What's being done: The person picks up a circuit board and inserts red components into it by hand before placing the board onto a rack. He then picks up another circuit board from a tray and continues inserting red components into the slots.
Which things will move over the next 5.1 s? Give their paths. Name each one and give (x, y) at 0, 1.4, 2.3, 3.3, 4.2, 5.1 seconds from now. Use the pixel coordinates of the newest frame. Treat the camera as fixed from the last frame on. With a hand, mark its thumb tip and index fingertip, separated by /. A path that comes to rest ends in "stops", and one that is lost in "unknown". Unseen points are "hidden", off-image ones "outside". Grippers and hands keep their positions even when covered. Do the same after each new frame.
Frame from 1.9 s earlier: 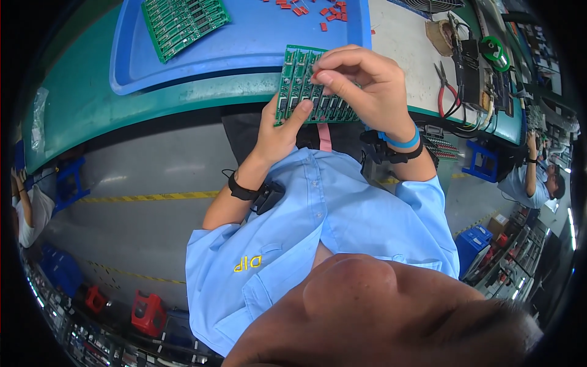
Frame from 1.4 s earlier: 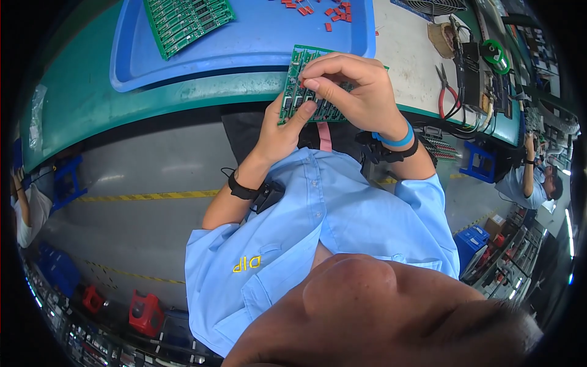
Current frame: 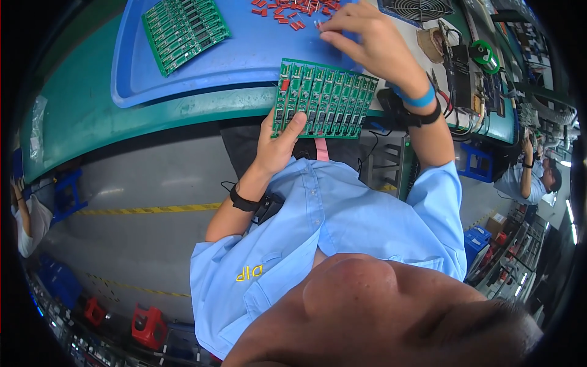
green circuit board panel: (324, 99) (324, 100) (324, 103) (306, 111) (292, 89) (303, 86)
small red component: (285, 85) (289, 87) (289, 88) (260, 92) (242, 71) (254, 74)
small red component: (320, 26) (300, 89) (301, 89) (273, 93) (255, 71) (267, 73)
small red component: hidden hidden hidden hidden (322, 24) (349, 56)
left hand: (300, 114)/(307, 97) (301, 117)/(306, 99) (304, 119)/(307, 100) (281, 123)/(283, 102) (259, 99)/(265, 81) (280, 102)/(286, 85)
right hand: (330, 44)/(333, 39) (310, 93)/(308, 84) (309, 78)/(313, 69) (328, 41)/(336, 34) (330, 32)/(336, 27) (355, 64)/(349, 53)

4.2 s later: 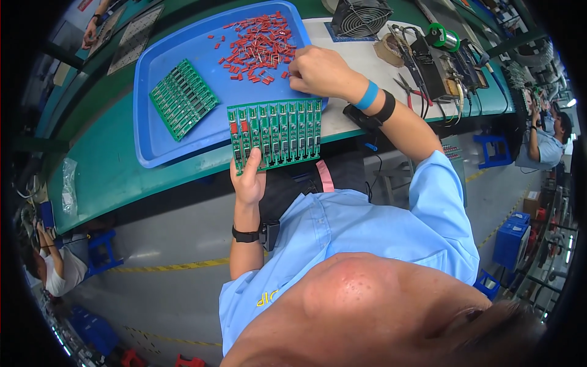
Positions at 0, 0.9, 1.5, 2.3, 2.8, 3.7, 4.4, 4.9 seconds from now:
green circuit board panel: (276, 134) (284, 129) (290, 130) (291, 131) (293, 129) (288, 148) (281, 134) (286, 127)
small red component: (234, 128) (243, 129) (252, 127) (253, 128) (255, 126) (248, 138) (238, 128) (249, 122)
small red component: (244, 127) (253, 126) (262, 125) (263, 126) (266, 123) (259, 138) (249, 126) (259, 120)
small red component: (288, 73) (303, 94) (274, 127) (275, 127) (269, 121) (269, 138) (261, 124) (270, 118)
small red component: hidden hidden hidden hidden hidden (295, 77) (293, 67) (289, 118)
left hand: (252, 148)/(254, 133) (269, 147)/(271, 132) (274, 147)/(279, 147) (276, 148)/(282, 143) (279, 148)/(284, 144) (266, 162)/(273, 149) (262, 151)/(266, 138) (272, 143)/(276, 135)
right hand: (296, 78)/(300, 71) (309, 98)/(302, 91) (283, 127)/(278, 123) (281, 127)/(279, 121) (275, 121)/(272, 113) (299, 79)/(296, 73) (300, 71)/(298, 67) (297, 123)/(291, 113)

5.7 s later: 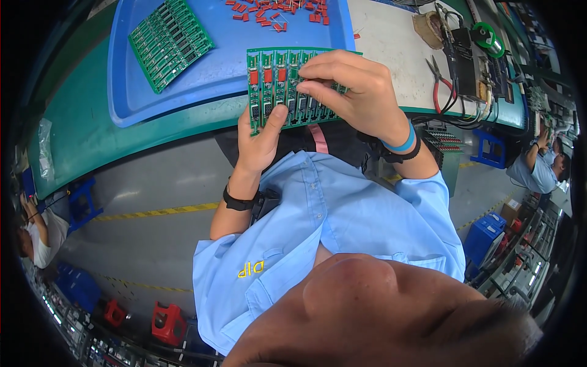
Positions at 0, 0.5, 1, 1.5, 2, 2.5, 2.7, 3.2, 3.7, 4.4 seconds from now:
green circuit board panel: (299, 87) (303, 87) (303, 86) (305, 92) (306, 90) (296, 95) (292, 93) (289, 89) (287, 85) (287, 84)
small red component: (254, 77) (256, 77) (257, 75) (258, 68) (268, 71) (252, 74) (246, 72) (238, 69) stops
small red component: (268, 76) (270, 76) (271, 74) (272, 71) (281, 73) (266, 76) (259, 74) (253, 71) stops
small red component: (282, 75) (284, 75) (285, 73) (286, 75) (294, 75) (279, 79) (272, 77) (267, 72) stops
small red component: (302, 81) (302, 79) (298, 74) (298, 75) (294, 79) (290, 82) (285, 79) (280, 74) (275, 69) (277, 69)
small red component: hidden hidden hidden hidden hidden hidden (285, 27) (306, 23) (325, 29) (301, 69)
left hand: (279, 108)/(283, 93) (281, 111)/(286, 97) (280, 108)/(284, 96) (277, 105)/(286, 90) (282, 108)/(290, 94) (269, 109)/(276, 94) (263, 108)/(270, 92) (260, 101)/(266, 88) stops
right hand: (308, 88)/(307, 74) (308, 87)/(309, 73) (305, 86)/(305, 65) (307, 68)/(311, 45) (297, 74)/(292, 47) (320, 29)/(316, 20) (296, 31)/(292, 21) (311, 28)/(317, 21) (322, 40)/(324, 27) (299, 80)/(302, 62)

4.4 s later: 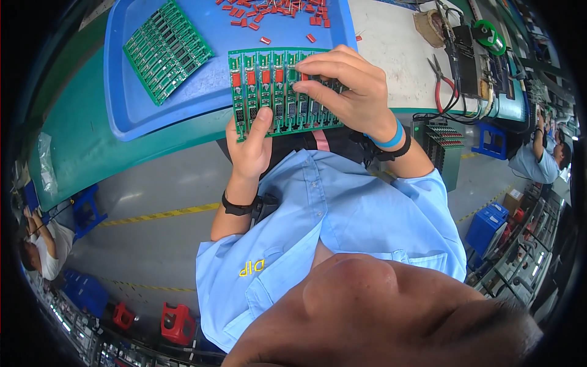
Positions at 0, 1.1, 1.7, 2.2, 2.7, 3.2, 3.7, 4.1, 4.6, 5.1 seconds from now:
green circuit board panel: (290, 91) (293, 90) (295, 102) (290, 102) (285, 96) (285, 96) (287, 96) stops
small red component: (279, 75) (283, 77) (280, 87) (274, 85) (274, 81) (274, 81) (277, 81) stops
small red component: (304, 77) (295, 78) (294, 88) (288, 88) (287, 80) (287, 80) (290, 80) stops
small red component: (311, 38) (311, 38) (311, 38) (306, 37) (329, 72) (308, 85) (301, 85) stops
left hand: (262, 110)/(266, 94) (267, 112)/(271, 95) (258, 117)/(262, 96) (253, 118)/(257, 90) (256, 114)/(259, 92) (257, 117)/(256, 91) (259, 117)/(259, 92) (261, 117)/(261, 93) stops
right hand: (302, 88)/(305, 70) (302, 91)/(303, 73) (338, 41)/(337, 35) (315, 46)/(311, 39) (330, 79)/(327, 64) (315, 94)/(315, 78) (311, 94)/(314, 83) (313, 93)/(315, 82) (313, 95)/(315, 81) (316, 84)/(325, 60)

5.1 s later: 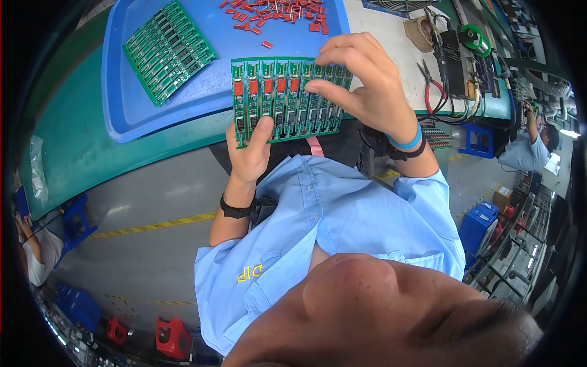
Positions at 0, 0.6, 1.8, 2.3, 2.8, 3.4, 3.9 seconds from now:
green circuit board panel: (291, 99) (284, 122) (262, 96) (261, 92) (259, 94) (290, 93) (290, 94)
small red component: (238, 89) (231, 101) (206, 80) (210, 69) (207, 71) (226, 74) (230, 74)
small red component: (253, 87) (245, 104) (217, 78) (220, 70) (217, 70) (240, 75) (246, 75)
small red component: (268, 85) (258, 107) (229, 78) (231, 69) (228, 70) (254, 76) (261, 76)
small red component: (282, 84) (272, 109) (241, 76) (241, 70) (239, 71) (267, 77) (275, 77)
small red component: (294, 84) (285, 112) (252, 76) (252, 71) (250, 71) (281, 78) (289, 78)
small red component: (307, 87) (298, 114) (267, 76) (267, 72) (265, 72) (299, 81) (307, 80)
small red component: hidden hidden (374, 67) (356, 86) (355, 97) (363, 99) (334, 95)
left hand: (265, 118)/(270, 103) (248, 137)/(248, 111) (226, 112)/(237, 83) (251, 114)/(237, 80) (249, 114)/(233, 81) (275, 115)/(242, 78) (280, 118)/(257, 83)
right hand: (318, 86)/(328, 63) (314, 47)/(309, 35) (379, 80)/(366, 71) (357, 101)/(350, 84) (356, 112)/(347, 98) (369, 108)/(369, 100) (342, 98)/(342, 92)

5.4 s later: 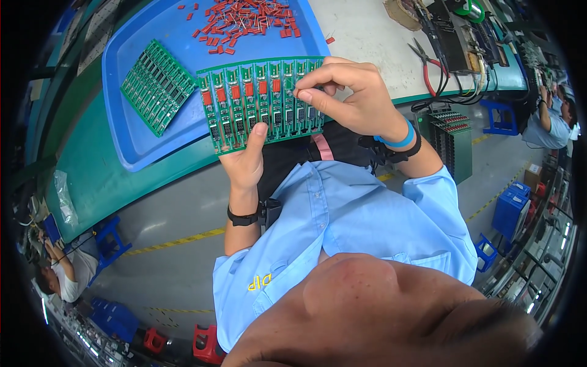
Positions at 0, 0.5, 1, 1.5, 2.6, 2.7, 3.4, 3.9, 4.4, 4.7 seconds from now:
green circuit board panel: (264, 102) (266, 103) (268, 105) (255, 149) (262, 103) stops
small red component: (207, 98) (210, 99) (212, 98) (203, 140) (205, 98) stops
small red component: (221, 95) (225, 95) (226, 96) (215, 140) (218, 94) stops
small red component: (236, 92) (239, 92) (240, 94) (228, 140) (233, 91) (228, 94) stops
small red component: (249, 89) (253, 90) (254, 92) (239, 140) (245, 89) stops
small red component: (263, 87) (266, 88) (267, 90) (251, 140) (258, 87) stops
small red component: (276, 85) (280, 87) (280, 89) (263, 141) (271, 84) stops
small red component: (296, 93) (296, 90) (290, 89) (276, 141) (283, 83) stops
small red component: hidden hidden hidden (237, 101) (325, 70) (327, 74) (296, 83) (294, 85) stops
left hand: (262, 124)/(240, 99) (264, 126)/(241, 99) (263, 129)/(240, 101) (243, 173)/(221, 144) (258, 126)/(236, 104) (257, 126)/(234, 104) (255, 126)/(227, 103) (256, 127)/(231, 104) stops
right hand: (308, 95)/(303, 88) (306, 93)/(302, 85) (296, 88)/(297, 81) (270, 76)/(267, 68) (339, 71)/(331, 53) (337, 77)/(330, 57) (305, 90)/(300, 76) (301, 90)/(301, 78) (300, 93)/(298, 82) (301, 87)/(297, 75)

